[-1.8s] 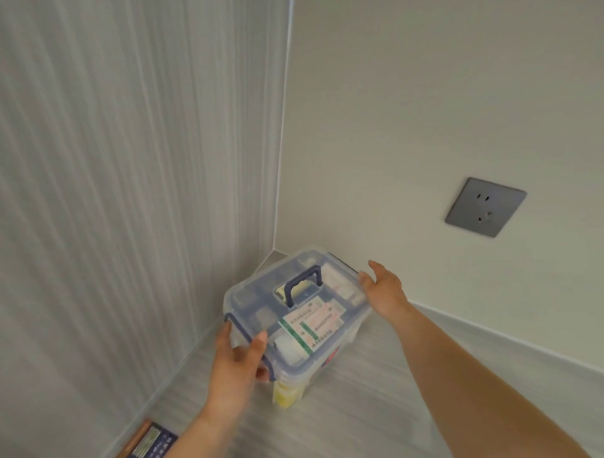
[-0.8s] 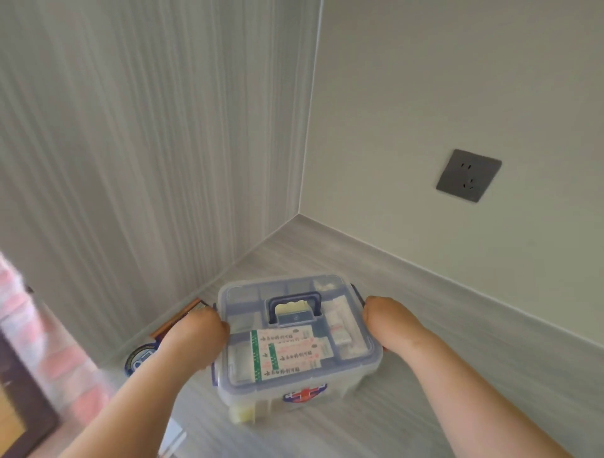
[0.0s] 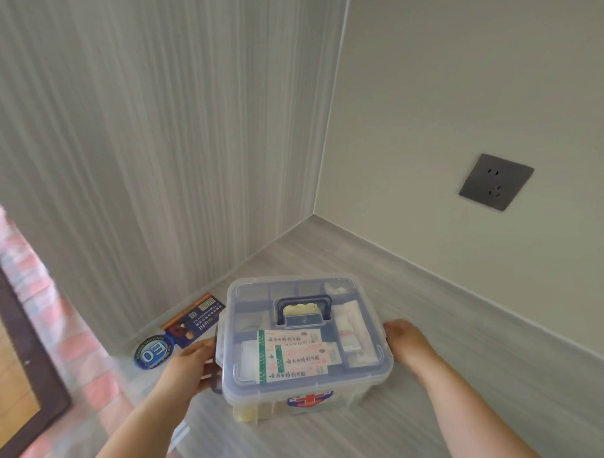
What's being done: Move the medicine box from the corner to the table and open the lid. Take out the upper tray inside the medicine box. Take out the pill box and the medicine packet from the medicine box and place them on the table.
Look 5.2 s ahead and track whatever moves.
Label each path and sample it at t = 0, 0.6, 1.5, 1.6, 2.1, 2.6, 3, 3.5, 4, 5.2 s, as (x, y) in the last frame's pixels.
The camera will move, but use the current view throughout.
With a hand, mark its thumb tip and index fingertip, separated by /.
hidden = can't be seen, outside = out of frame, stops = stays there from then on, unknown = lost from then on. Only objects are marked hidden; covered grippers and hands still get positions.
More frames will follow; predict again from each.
clear lid with blue handle: (305, 330) (302, 327) (436, 358) (435, 358) (435, 351) stops
blue-gray compartment tray: (305, 335) (305, 335) (305, 335) (305, 335) (302, 333) (306, 333) (322, 246) (328, 267) (321, 279) (322, 273)
blue and green pill box: hidden hidden hidden hidden hidden hidden (322, 335) (322, 335) (322, 335) (292, 355)
left hand: (213, 347)/(231, 344) (199, 310)/(220, 295) (276, 339)/(276, 304) (276, 337)/(276, 303) (253, 331)/(256, 323) (255, 317)/(253, 319) (270, 229)/(268, 231) (296, 254)/(299, 248) (294, 270)/(290, 269) (222, 346)/(231, 311)
right hand: (384, 333)/(374, 333) (315, 304)/(306, 300) (447, 348)/(441, 342) (444, 349)/(442, 338) (341, 294)/(333, 279) (343, 288)/(336, 287) (368, 223)/(363, 222) (361, 250)/(358, 252) (360, 265)/(353, 257) (287, 356)/(269, 312)

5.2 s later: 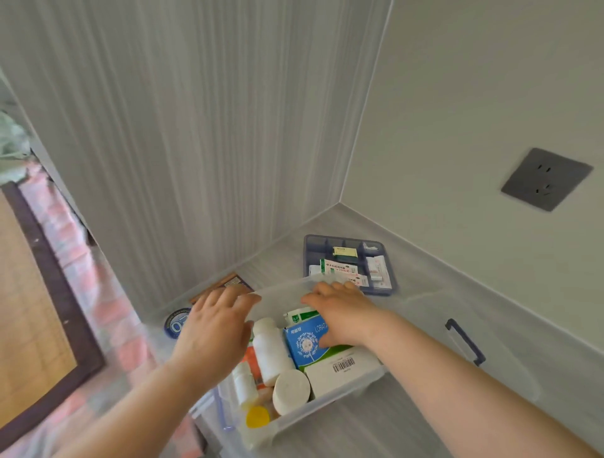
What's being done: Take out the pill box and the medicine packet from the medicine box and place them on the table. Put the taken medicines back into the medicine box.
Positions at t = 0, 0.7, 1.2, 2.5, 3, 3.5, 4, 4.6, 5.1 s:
clear plastic medicine box: (297, 359) (297, 359) (291, 343) (302, 341) (288, 338) (297, 336) stops
blue and green pill box: (316, 340) (420, 306) (402, 398) (397, 410) (397, 410) (397, 410) (397, 410) (422, 373) (328, 290)
white and green medicine packet: (302, 315) (302, 315) (302, 315) (326, 300) (475, 413) outside outside outside hidden
left hand: (251, 324)/(260, 291) (260, 358)/(269, 350) (328, 423)/(319, 413) (316, 437)/(313, 410) (336, 413)/(326, 401) outside outside (311, 392)/(320, 382) (276, 336)/(253, 292)
right hand: (312, 340)/(296, 296) (411, 301)/(416, 289) (395, 383)/(401, 370) (328, 295)/(336, 297) (492, 410)/(493, 408) outside (460, 453)/(479, 424) (408, 398)/(441, 356) (329, 318)/(332, 257)

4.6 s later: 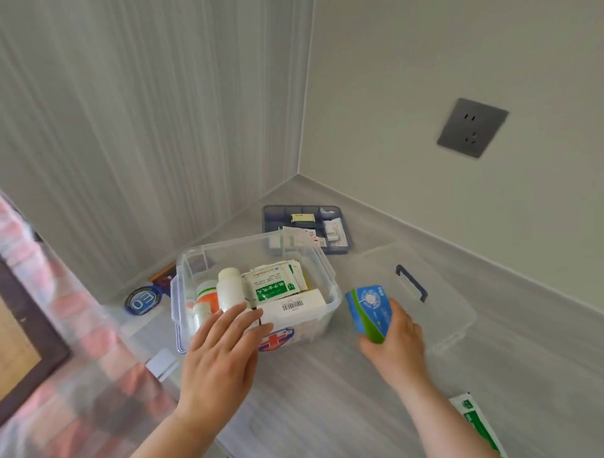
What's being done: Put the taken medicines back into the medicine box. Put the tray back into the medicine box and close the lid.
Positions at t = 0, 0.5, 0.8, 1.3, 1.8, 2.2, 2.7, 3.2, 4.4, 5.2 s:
blue-gray compartment tray: (307, 229) (307, 229) (307, 229) (307, 229) (307, 229) (307, 231) (311, 204) (274, 225) (257, 277) (257, 278)
blue and green pill box: (372, 313) (280, 249) (278, 273) (277, 281) (282, 292) (282, 292) (282, 292) (282, 292) hidden hidden
left hand: (260, 333)/(269, 324) (218, 284)/(204, 257) (219, 289)/(206, 256) (226, 297)/(220, 266) (247, 212)/(251, 211) (268, 224)/(269, 228) (268, 196)/(267, 196) (195, 225)/(194, 211) (187, 275)/(185, 258) (263, 271)/(247, 293)
right hand: (359, 333)/(386, 295) (280, 271)/(278, 216) (292, 278)/(261, 243) (284, 289)/(258, 252) (342, 230)/(346, 214) (341, 228)/(345, 228) (352, 206)/(348, 201) (335, 211)/(325, 199) (322, 258)/(314, 253) (414, 278)/(410, 274)

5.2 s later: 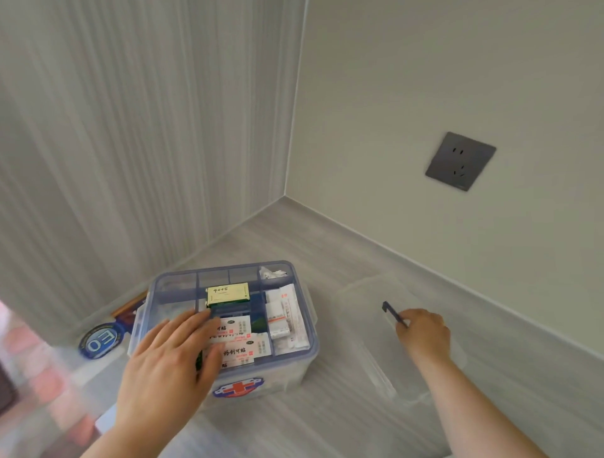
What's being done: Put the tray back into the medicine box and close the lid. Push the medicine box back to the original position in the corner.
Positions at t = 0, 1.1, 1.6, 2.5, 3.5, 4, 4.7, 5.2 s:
clear plastic medicine box: (226, 338) (226, 338) (226, 338) (226, 338) (226, 338) (244, 327) (261, 238) (265, 226)
clear lid with blue handle: (398, 335) (236, 302) (233, 316) (232, 314) (231, 318) (237, 307) (258, 218) (270, 206)
blue-gray compartment tray: (228, 316) (228, 316) (228, 316) (228, 316) (228, 316) (235, 312) (258, 222) (268, 211)
left hand: (231, 325)/(216, 342) (114, 354)/(130, 348) (122, 336)/(139, 335) (149, 333)/(137, 306) (241, 329)/(224, 278) (200, 353)/(202, 328) (266, 238)/(256, 232) (266, 236)/(256, 223)
right hand: (401, 318)/(398, 312) (251, 283)/(241, 272) (228, 301)/(219, 290) (216, 289)/(220, 259) (298, 281)/(306, 299) (298, 255)/(299, 272) (286, 218)/(308, 207) (319, 256)/(333, 243)

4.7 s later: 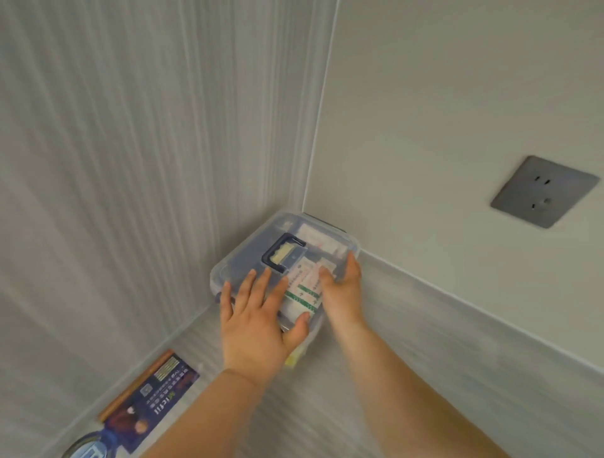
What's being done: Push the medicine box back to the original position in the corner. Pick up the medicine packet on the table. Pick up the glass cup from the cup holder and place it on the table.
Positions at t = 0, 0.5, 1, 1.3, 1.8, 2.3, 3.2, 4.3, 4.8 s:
clear plastic medicine box: (285, 285) (287, 269) stops
clear lid with blue handle: (283, 264) (294, 247) stops
blue-gray compartment tray: (283, 270) (291, 252) stops
left hand: (307, 313)/(286, 292) (306, 308)/(286, 282) outside outside outside outside outside outside outside
right hand: (320, 267)/(345, 248) (371, 325)/(385, 301) outside outside outside outside outside outside outside

